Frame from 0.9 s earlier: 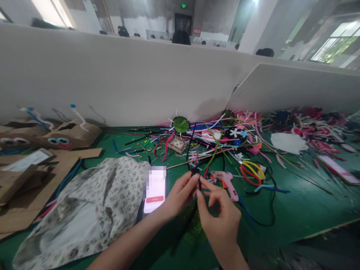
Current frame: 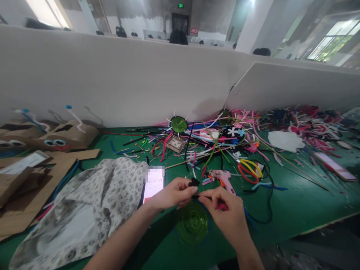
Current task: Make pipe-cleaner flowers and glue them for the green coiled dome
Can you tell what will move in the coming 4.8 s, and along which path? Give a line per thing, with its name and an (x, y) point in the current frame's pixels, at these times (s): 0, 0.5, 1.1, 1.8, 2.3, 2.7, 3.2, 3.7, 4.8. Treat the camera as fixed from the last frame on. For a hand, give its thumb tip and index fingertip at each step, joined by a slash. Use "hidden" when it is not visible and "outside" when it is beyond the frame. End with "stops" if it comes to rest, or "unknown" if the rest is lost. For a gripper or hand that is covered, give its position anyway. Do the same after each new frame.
black pipe-cleaner flower: (195, 183) (199, 182) (196, 173) (196, 175) (198, 183) (201, 182) (204, 179) (198, 190) (199, 192)
left hand: (199, 189)/(189, 199) (198, 178)/(192, 191) (200, 179)/(198, 190) (200, 178)/(192, 189) (201, 191)/(189, 200) (196, 175)/(194, 193) (201, 181)/(193, 194) (198, 180)/(196, 191) (199, 188)/(195, 195)
right hand: (203, 197)/(215, 210) (208, 194)/(217, 208) (205, 191)/(206, 206) (206, 194)/(208, 211) (209, 188)/(219, 202) (213, 191)/(221, 208) (209, 192)/(218, 210) (211, 195)/(213, 205) (204, 196)/(203, 193)

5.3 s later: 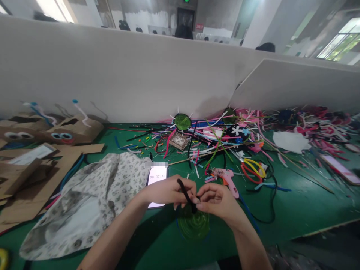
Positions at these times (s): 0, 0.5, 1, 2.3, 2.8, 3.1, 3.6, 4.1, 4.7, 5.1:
black pipe-cleaner flower: (192, 204) (209, 179) (211, 177) (204, 181) (210, 176) (206, 177) (203, 185) (208, 178) (207, 182) (208, 184)
left hand: (201, 202)/(191, 204) (208, 196)/(206, 177) (207, 185)/(209, 174) (205, 179)/(200, 177) (206, 177)/(200, 180) (205, 186)/(204, 191) (201, 186)/(199, 187) (205, 177)/(201, 188) (202, 187)/(201, 188) (204, 188)/(204, 188)
right hand: (197, 207)/(199, 197) (211, 185)/(214, 181) (214, 183)/(218, 180) (207, 185)/(206, 175) (214, 178)/(214, 177) (209, 176)/(209, 175) (206, 185)/(203, 183) (214, 180)/(225, 180) (209, 179)/(218, 178) (208, 185)/(212, 183)

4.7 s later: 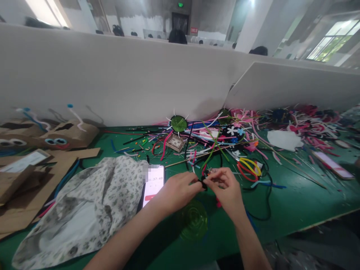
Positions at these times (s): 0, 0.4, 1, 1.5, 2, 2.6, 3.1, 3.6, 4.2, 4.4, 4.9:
black pipe-cleaner flower: (203, 182) (204, 185) (201, 195) (203, 189) (203, 189) (208, 186) (201, 180) (206, 180) (205, 182) (203, 182) (203, 188)
left hand: (199, 188)/(198, 188) (200, 188)/(201, 188) (201, 189)/(200, 190) (201, 183)/(197, 191) (203, 185)/(198, 192) (206, 185)/(201, 194) (201, 176)/(196, 184) (207, 183)/(202, 198) (202, 182)/(200, 178) (201, 181)/(198, 178) (203, 191)/(202, 184)
right hand: (205, 180)/(213, 178) (204, 185)/(208, 183) (203, 190)/(203, 180) (209, 187)/(221, 188) (208, 185)/(206, 177) (213, 178)/(225, 185) (205, 184)/(212, 175) (210, 181)/(223, 189) (211, 182)/(213, 176) (215, 180)/(217, 175) (208, 185)/(214, 185)

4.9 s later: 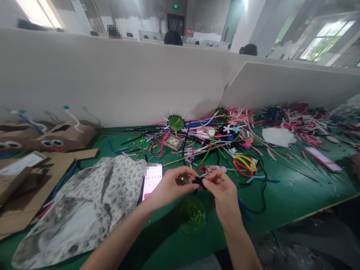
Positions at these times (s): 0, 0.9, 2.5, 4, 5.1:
black pipe-cleaner flower: (199, 182) (199, 192) (186, 180) (194, 180) (192, 176)
scissors with red and yellow handles: (243, 164) (243, 164) (255, 160) (221, 192) (212, 184)
left hand: (199, 185)/(198, 179) (197, 194)/(194, 190) (185, 181)/(183, 183) (193, 181)/(191, 183) (191, 178)/(190, 179)
right hand: (204, 179)/(210, 180) (205, 197)/(203, 196) (246, 158)/(257, 154) (216, 197)/(228, 185) (206, 188)/(215, 178)

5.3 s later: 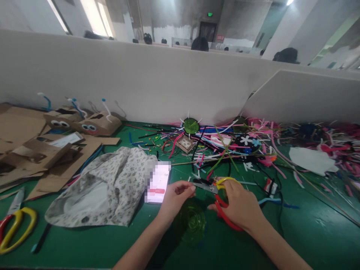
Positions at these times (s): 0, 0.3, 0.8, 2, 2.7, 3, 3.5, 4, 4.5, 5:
black pipe-cleaner flower: (200, 185) (198, 187) (194, 187) (191, 220) (189, 223) (189, 222) (168, 225) (174, 215) (177, 208) (220, 213)
scissors with red and yellow handles: (220, 195) (220, 196) (257, 173) stops
left hand: (197, 186)/(195, 188) (198, 190)/(195, 190) (191, 189)/(190, 189) (184, 238)/(191, 224) (184, 228)/(187, 220) (185, 226)/(188, 221) (165, 233)/(166, 222) (173, 223)/(174, 207) (175, 211)/(182, 204) (213, 215)/(221, 220)
right hand: (211, 200)/(222, 187) (210, 200)/(223, 190) (233, 178)/(234, 176) (198, 233)/(191, 224) (194, 229)/(192, 223) (193, 228)/(192, 224) (177, 211)/(174, 213) (202, 220)/(200, 215) (222, 253)/(218, 249) (241, 251)/(238, 245)

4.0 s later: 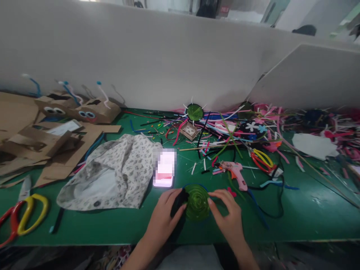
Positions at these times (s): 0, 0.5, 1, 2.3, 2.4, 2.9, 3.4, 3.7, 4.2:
black pipe-cleaner flower: (182, 197) (186, 191) (226, 195) (218, 183) (220, 183) (227, 195) (224, 193) stops
red pipe-cleaner flower: (231, 194) (231, 194) (231, 194) (223, 182) (221, 179) (221, 198) (231, 202) stops
left hand: (182, 204)/(182, 190) (185, 194)/(190, 188) (219, 196)/(227, 201) (232, 189)/(227, 180) (233, 184)/(229, 184) (228, 189)/(225, 192) (190, 167)/(188, 180) (182, 184)/(184, 175) (173, 201)/(188, 190)
right hand: (210, 201)/(208, 197) (229, 228)/(226, 225) (247, 226)/(245, 221) (235, 188)/(232, 187) (231, 188)/(230, 186) (229, 203)/(228, 200) (239, 180)/(237, 179) (213, 126)/(215, 123) (216, 127)/(218, 121)

